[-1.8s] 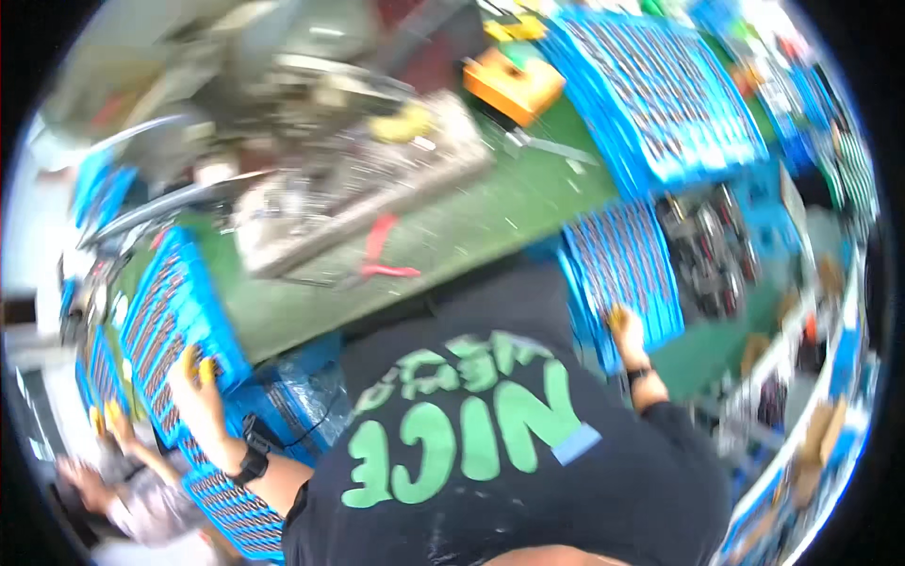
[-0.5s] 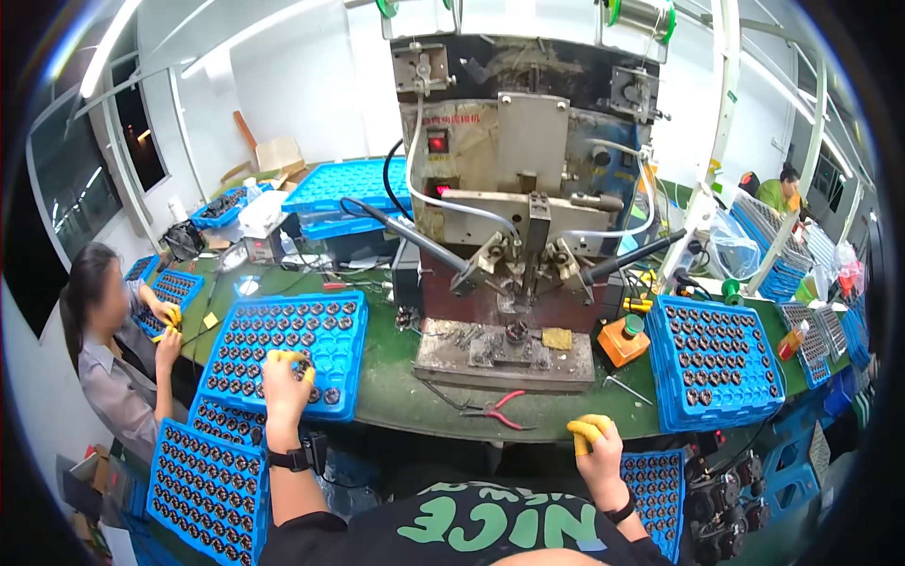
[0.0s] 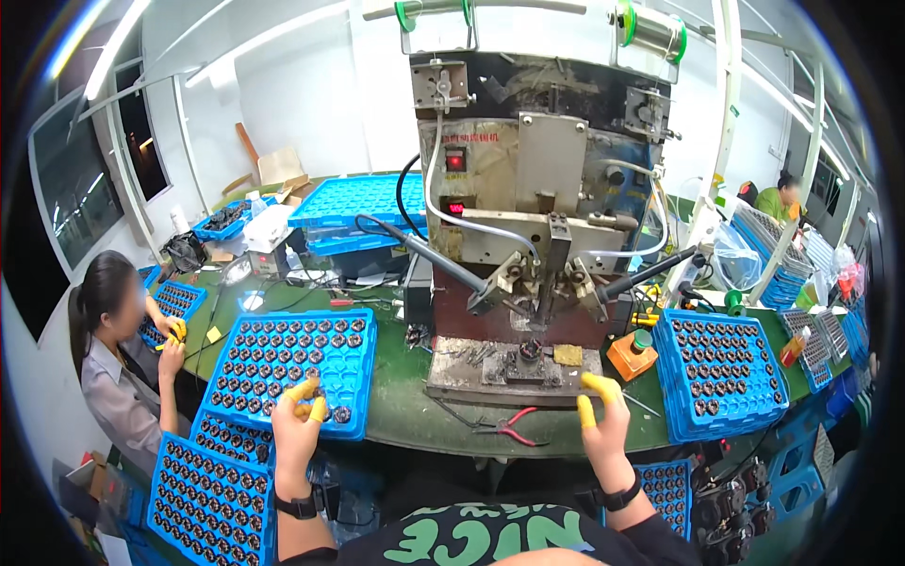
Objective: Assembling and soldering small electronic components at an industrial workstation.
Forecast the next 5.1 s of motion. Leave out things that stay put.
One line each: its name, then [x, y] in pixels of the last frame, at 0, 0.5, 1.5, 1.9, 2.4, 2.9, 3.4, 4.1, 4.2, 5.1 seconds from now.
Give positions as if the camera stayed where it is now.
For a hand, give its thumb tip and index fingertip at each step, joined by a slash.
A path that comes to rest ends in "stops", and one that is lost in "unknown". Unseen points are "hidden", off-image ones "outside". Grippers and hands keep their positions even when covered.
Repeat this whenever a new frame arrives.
small round copper-wound stator: [530, 350] [530, 350] [560, 356] [617, 385] [624, 381] [620, 388] [634, 363] [629, 357] [629, 357] [695, 394]
small round copper-wound stator: [307, 400] [325, 405] [470, 360] [523, 355] [525, 353] stops
left hand: [322, 404]/[315, 384] [340, 417]/[328, 390] [470, 385]/[460, 355] [536, 372]/[519, 350] [537, 368]/[519, 344] [534, 368]/[525, 346] [535, 371]/[523, 335] [321, 417]/[318, 400] [321, 419]/[319, 402] [307, 408]/[306, 392]
right hand: [581, 402]/[587, 382] [536, 377]/[551, 347] [553, 372]/[567, 349] [604, 401]/[622, 379] [613, 396]/[631, 374] [608, 403]/[626, 381] [626, 376]/[642, 355] [623, 370]/[638, 345] [624, 370]/[638, 344] [681, 412]/[701, 386]

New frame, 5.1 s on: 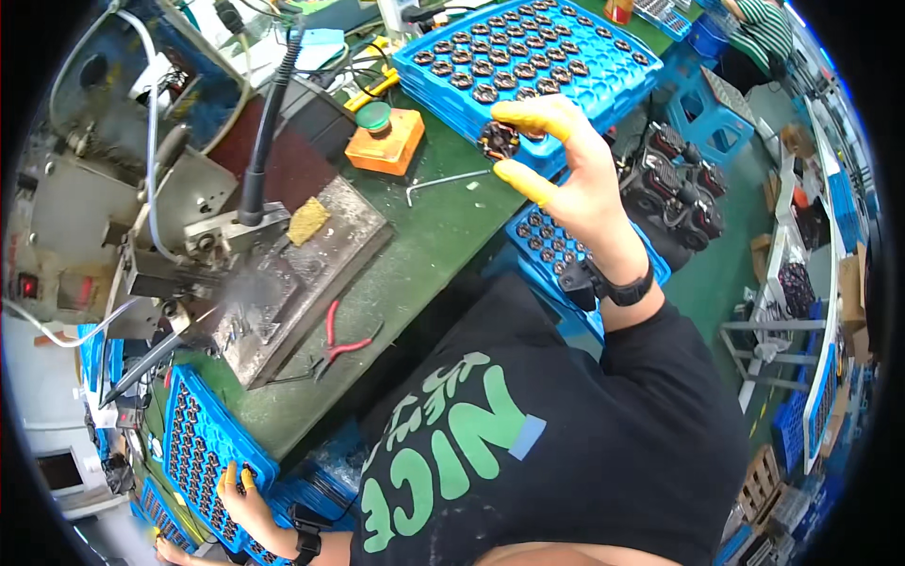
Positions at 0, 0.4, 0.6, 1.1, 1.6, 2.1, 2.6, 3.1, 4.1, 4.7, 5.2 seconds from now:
small round copper-wound stator: [498, 140] [507, 117] [577, 84] [570, 90] [572, 96] hidden hidden hidden hidden hidden hidden
small round copper-wound stator: [249, 291] [249, 291] [249, 291] [249, 291] [249, 291] [249, 291] [249, 291] [289, 243] [384, 140] [389, 137] [488, 123]
small round copper-wound stator: [243, 478] [244, 479] [243, 482] [244, 485] [243, 486] [223, 487] [227, 455] [264, 273] [278, 265] stops
left hand: [246, 476]/[232, 467] [249, 478]/[235, 468] [247, 478]/[233, 470] [249, 482]/[236, 475] [243, 481]/[232, 476] [219, 480]/[207, 472] [243, 455]/[214, 450] [274, 292]/[238, 277] [290, 295]/[231, 268] [263, 467]/[251, 463] [260, 483]/[244, 480]
right hand: [502, 172]/[502, 117] [516, 145]/[505, 104] [579, 99]/[585, 77] [574, 100]/[569, 79] [571, 90]/[568, 82] [566, 75]/[559, 67] [290, 281]/[269, 250] [312, 253]/[303, 211] [394, 150]/[387, 111] [401, 151]/[395, 115] [499, 140]/[492, 102]

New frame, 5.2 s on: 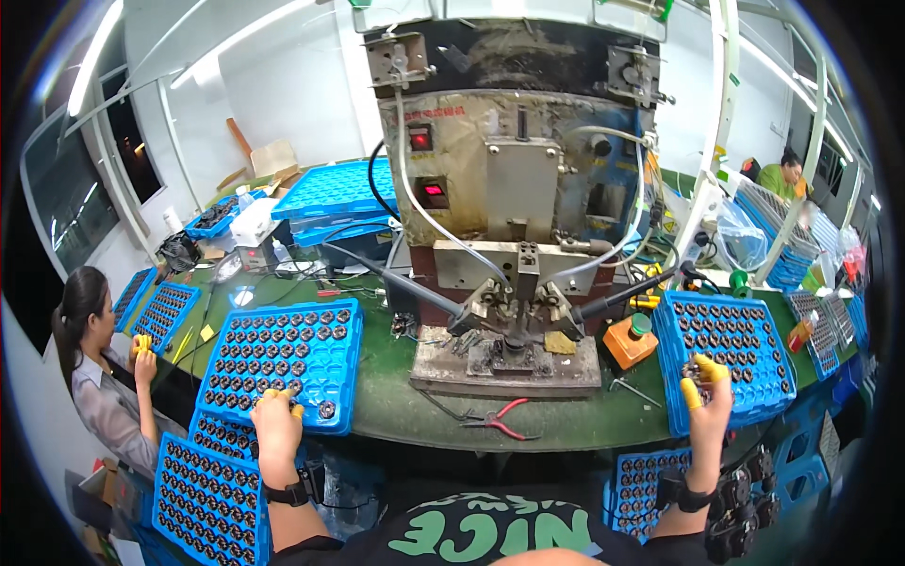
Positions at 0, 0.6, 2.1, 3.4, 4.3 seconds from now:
small round copper-wound stator: [693, 372] [751, 383] hidden hidden hidden
small round copper-wound stator: [515, 342] hidden hidden [521, 337] [609, 393]
small round copper-wound stator: [294, 386] hidden hidden [286, 366] [511, 330]
left hand: [300, 415]/[293, 398] [286, 395]/[278, 384] outside [289, 371]/[279, 356] [525, 347]/[506, 322]
right hand: [686, 386]/[699, 362] [745, 392]/[752, 378] [711, 341]/[708, 327] [526, 355]/[533, 326] [593, 404]/[614, 377]

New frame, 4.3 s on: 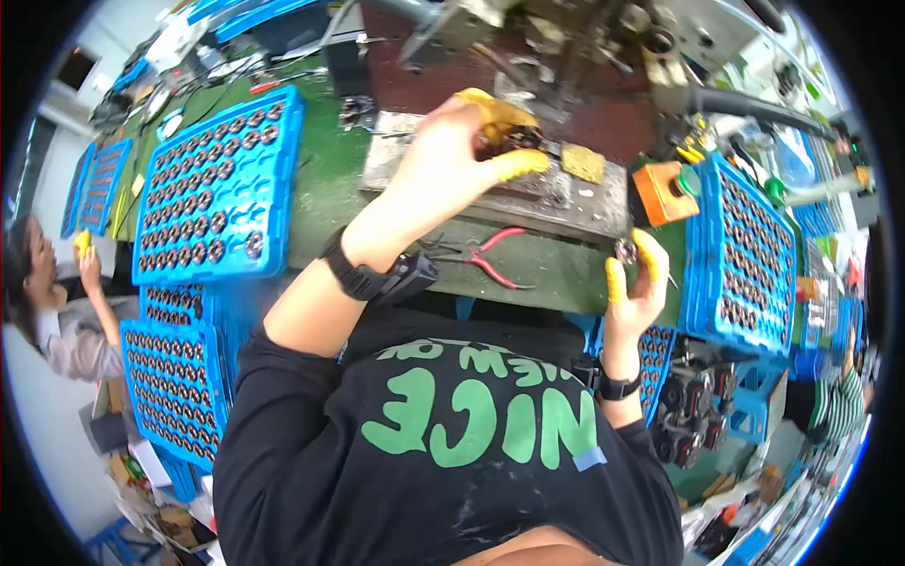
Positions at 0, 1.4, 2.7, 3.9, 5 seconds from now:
small round copper-wound stator: [625, 252] [693, 206] [671, 203] [770, 324] [755, 296]
small round copper-wound stator: [253, 245] [253, 245] [253, 245] [218, 210] [233, 206]
left hand: [539, 169]/[514, 124] [286, 179]/[278, 162] [262, 248]/[252, 238] [231, 207]/[220, 183] [242, 206]/[231, 183]
right hand: [607, 265]/[640, 241] [681, 216]/[703, 195] [657, 214]/[684, 197] [763, 333]/[775, 323] [751, 296]/[757, 287]

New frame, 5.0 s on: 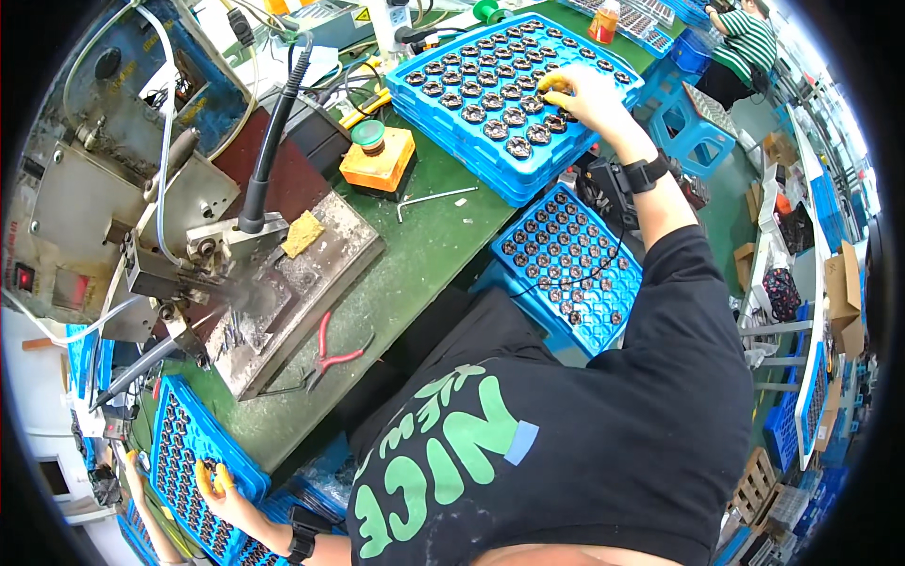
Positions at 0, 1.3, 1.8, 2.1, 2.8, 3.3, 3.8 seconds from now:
small round copper-wound stator: [245, 295] [245, 295] [269, 263] [363, 282] [366, 298] [366, 163] [368, 160]
small round copper-wound stator: [215, 474] [220, 465] [215, 458] [240, 304] [261, 293] [255, 285] [255, 285]
left hand: [218, 469]/[200, 463] [234, 469]/[208, 465] [231, 455]/[206, 451] [260, 315]/[224, 296] [282, 292]/[257, 280] [229, 418]/[202, 411] [237, 495]/[220, 496]
right hand: [548, 98]/[544, 87] [396, 171]/[385, 155] [288, 277]/[281, 233] [378, 300]/[366, 255] [382, 309]/[368, 277] [375, 178]/[366, 146] [381, 174]/[371, 143]

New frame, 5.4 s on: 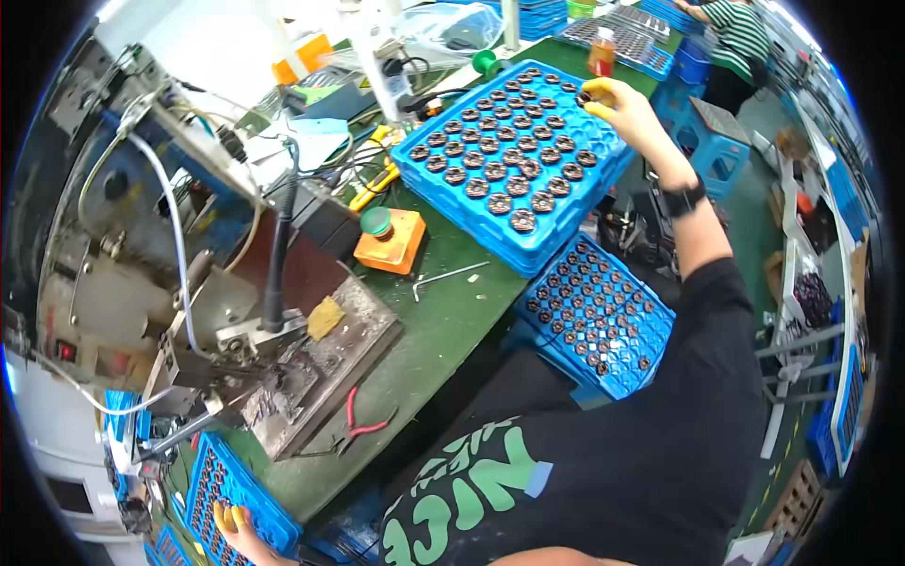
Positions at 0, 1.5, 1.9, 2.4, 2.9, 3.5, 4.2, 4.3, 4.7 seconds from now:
small round copper-wound stator: [286, 367] [286, 367] [286, 367] [306, 366] [379, 340] [395, 278] [395, 245] [396, 240] [418, 260]
small round copper-wound stator: [229, 511] [244, 499] [249, 498] [244, 480] [292, 361] [295, 362] [296, 350] stops
left hand: [229, 511]/[216, 504] [253, 501]/[237, 498] [259, 501]/[238, 497] [253, 484]/[231, 479] [296, 384]/[268, 363] [302, 379]/[269, 358] [248, 491]/[233, 488] [247, 510]/[234, 508] [251, 541]/[238, 541]
right hand: [587, 108]/[587, 89] [367, 335]/[342, 318] [309, 361]/[288, 339] [319, 385]/[293, 357] [388, 362]/[370, 322] [401, 297]/[391, 257] [399, 260]/[390, 227] [401, 257]/[394, 225] [416, 279]/[420, 241]

